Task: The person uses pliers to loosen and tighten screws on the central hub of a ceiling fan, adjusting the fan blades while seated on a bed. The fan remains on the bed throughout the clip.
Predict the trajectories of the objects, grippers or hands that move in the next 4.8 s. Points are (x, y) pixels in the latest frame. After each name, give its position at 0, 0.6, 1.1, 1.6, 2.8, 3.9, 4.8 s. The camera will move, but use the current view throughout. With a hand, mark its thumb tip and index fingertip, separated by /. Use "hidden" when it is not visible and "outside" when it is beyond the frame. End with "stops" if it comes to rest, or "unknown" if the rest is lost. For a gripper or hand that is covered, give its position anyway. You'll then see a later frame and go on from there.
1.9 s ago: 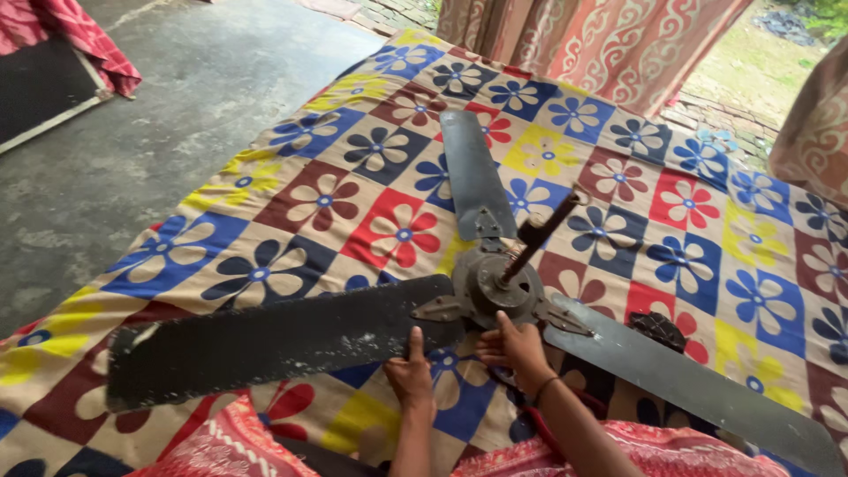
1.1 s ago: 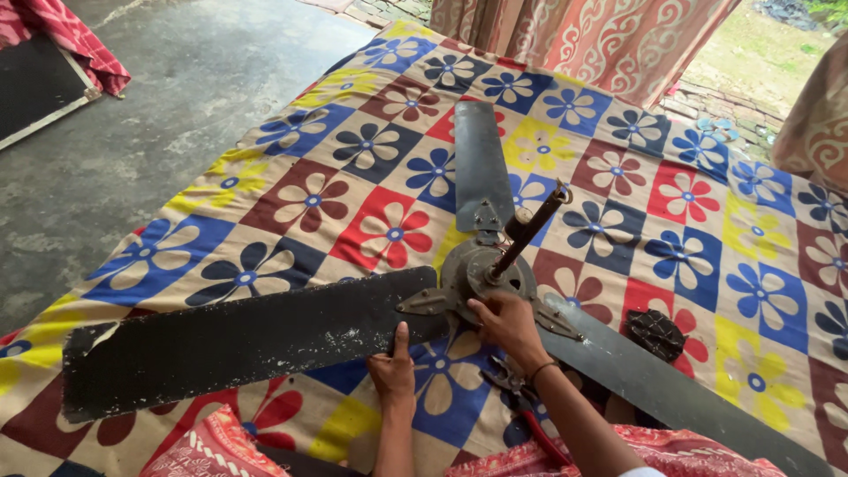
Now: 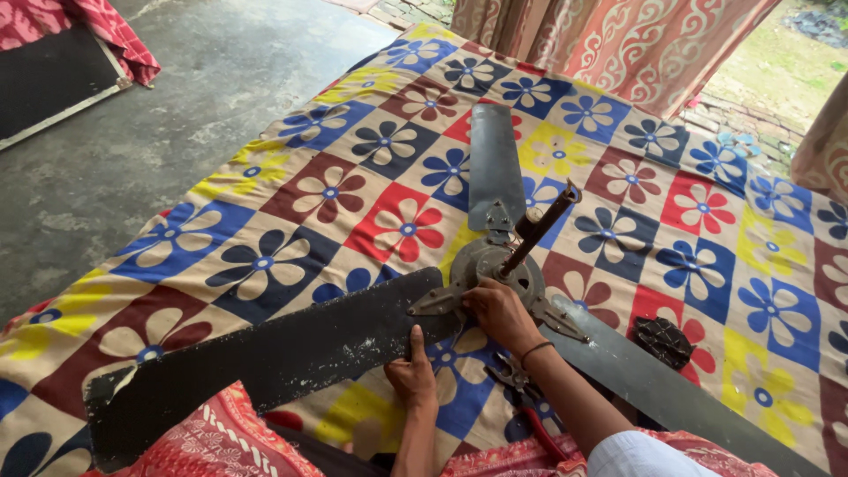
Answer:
right hand: (465, 301)/(463, 297) (462, 302)/(479, 301) (461, 301)/(470, 301) (468, 304)/(470, 301) (465, 302)/(481, 301) (466, 313)/(477, 313) (464, 301)/(468, 303)

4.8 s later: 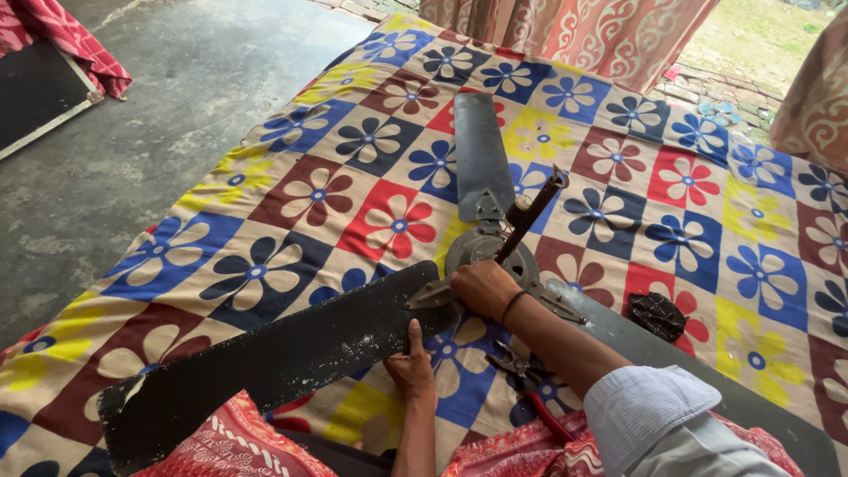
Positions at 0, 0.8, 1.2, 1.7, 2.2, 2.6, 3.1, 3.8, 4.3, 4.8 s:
dark three-blade ceiling fan: (492, 268) (492, 269) (492, 275) (503, 281) (503, 281) (503, 281) (504, 268) (497, 262) stops
left hand: (416, 320)/(421, 332) (417, 320)/(419, 330) (412, 323)/(418, 336) (439, 351)/(455, 351) (455, 315)/(471, 337) (452, 302)/(458, 328) (391, 277)/(363, 287) (395, 289)/(364, 309) (395, 287)/(363, 307) (396, 285)/(362, 300)
right hand: (461, 289)/(465, 290) (466, 298)/(472, 297) (458, 313)/(474, 317) (467, 397)/(466, 379) (468, 356)/(463, 344) (469, 337)/(466, 327) (491, 298)/(489, 284) (477, 272)/(470, 263) (465, 275)/(459, 271) (467, 280)/(471, 278)

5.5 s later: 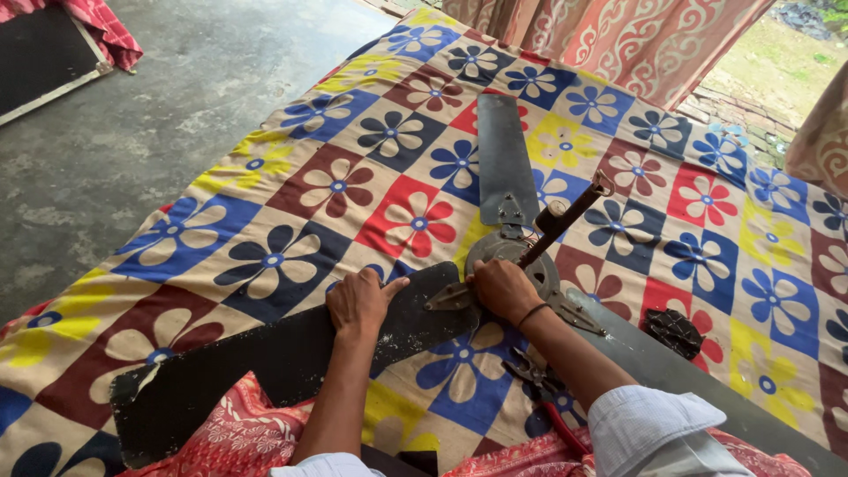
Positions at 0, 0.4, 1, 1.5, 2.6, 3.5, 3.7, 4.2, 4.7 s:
red-handled pliers: (543, 394) (543, 394) (543, 394) (533, 374) (525, 311) (499, 254) (502, 254) (501, 260) (504, 283)
left hand: (409, 283)/(374, 298) (409, 283)/(374, 296) (408, 285)/(376, 300) (460, 302)/(440, 263) (413, 325)/(403, 323) (421, 321)/(418, 319) (422, 319)/(422, 322) (421, 319)/(419, 321) (423, 317)/(429, 329)
right hand: (470, 277)/(485, 278) (470, 273)/(486, 285) (516, 325)/(535, 338) (542, 410)/(555, 369) (538, 340)/(536, 336) (520, 259)/(493, 239) (524, 258)/(496, 239) (524, 254)/(516, 239) (503, 281)/(517, 289)

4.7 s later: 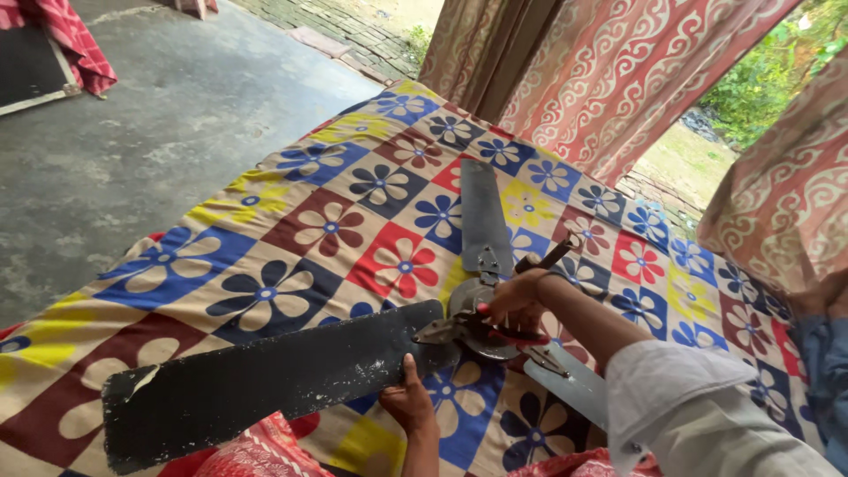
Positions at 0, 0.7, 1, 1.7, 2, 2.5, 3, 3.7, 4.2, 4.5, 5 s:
red-handled pliers: (485, 326) (470, 296) (475, 303) (481, 298) (480, 288) (480, 295) (472, 299) (482, 321) (499, 404) stops
right hand: (488, 322)/(499, 332) (500, 283)/(501, 278) (507, 299)/(511, 289) (518, 292)/(495, 262) (513, 294)/(487, 245) (510, 292)/(483, 254) (504, 285)/(495, 263) (513, 326)/(526, 311) (484, 332)/(479, 320) (469, 322)/(467, 320) (462, 318)/(468, 319)

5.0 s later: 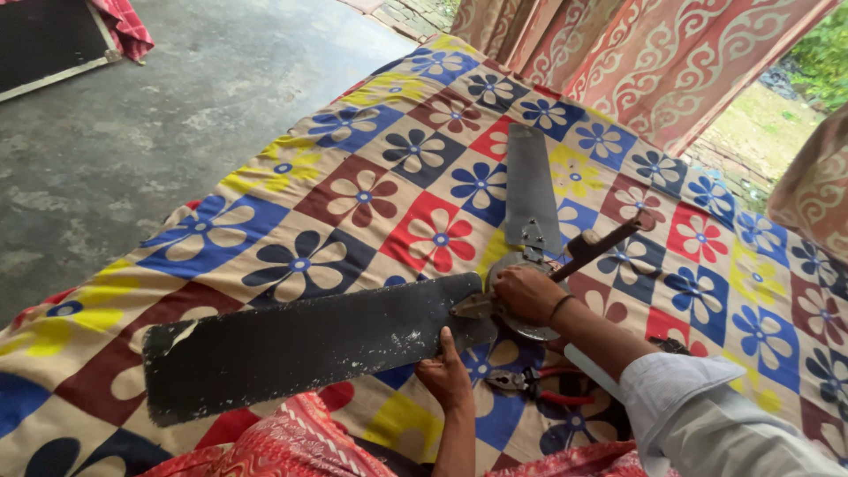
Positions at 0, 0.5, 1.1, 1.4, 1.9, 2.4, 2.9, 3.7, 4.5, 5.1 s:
dark three-blade ceiling fan: (525, 297) (528, 299) (528, 296) (526, 298) (530, 296) (535, 297) (539, 298) (552, 297) (544, 288) (542, 286)
left hand: (444, 329)/(448, 337) (445, 331)/(447, 338) (445, 332)/(451, 364) (444, 330)/(452, 357) (442, 329)/(447, 340) (441, 332)/(441, 336) (443, 334)/(437, 335) (500, 302)/(483, 287) (477, 279)/(436, 273) (482, 275)/(458, 258)
right hand: (499, 297)/(505, 298) (501, 301)/(507, 296) (496, 295)/(498, 292) (503, 298)/(503, 294) (501, 304)/(509, 303) (495, 299)/(498, 297) (495, 294)/(504, 291) (516, 322)/(519, 316) (516, 289)/(513, 282) (507, 287)/(504, 283)

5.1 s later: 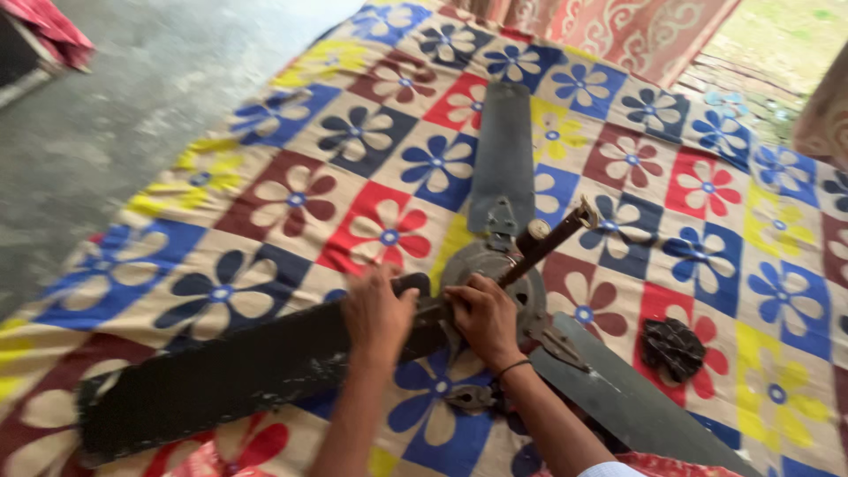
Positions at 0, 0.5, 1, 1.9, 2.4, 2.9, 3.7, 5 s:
dark three-blade ceiling fan: (492, 290) (492, 301) (491, 301) (489, 301) (488, 302) (485, 301) (488, 302) (487, 313)
left hand: (419, 288)/(390, 272) (377, 360)/(384, 367) (385, 338)/(366, 332) (386, 336)/(371, 329) (387, 335)/(374, 328) (385, 334)/(373, 329) (387, 333)/(374, 323) (393, 340)/(390, 334)
right hand: (451, 297)/(448, 292) (449, 306)/(448, 303) (445, 303)/(456, 301) (446, 300)/(449, 302) (456, 301)/(469, 308) (426, 302)/(450, 298) (461, 325)/(462, 323) (461, 303)/(460, 296)

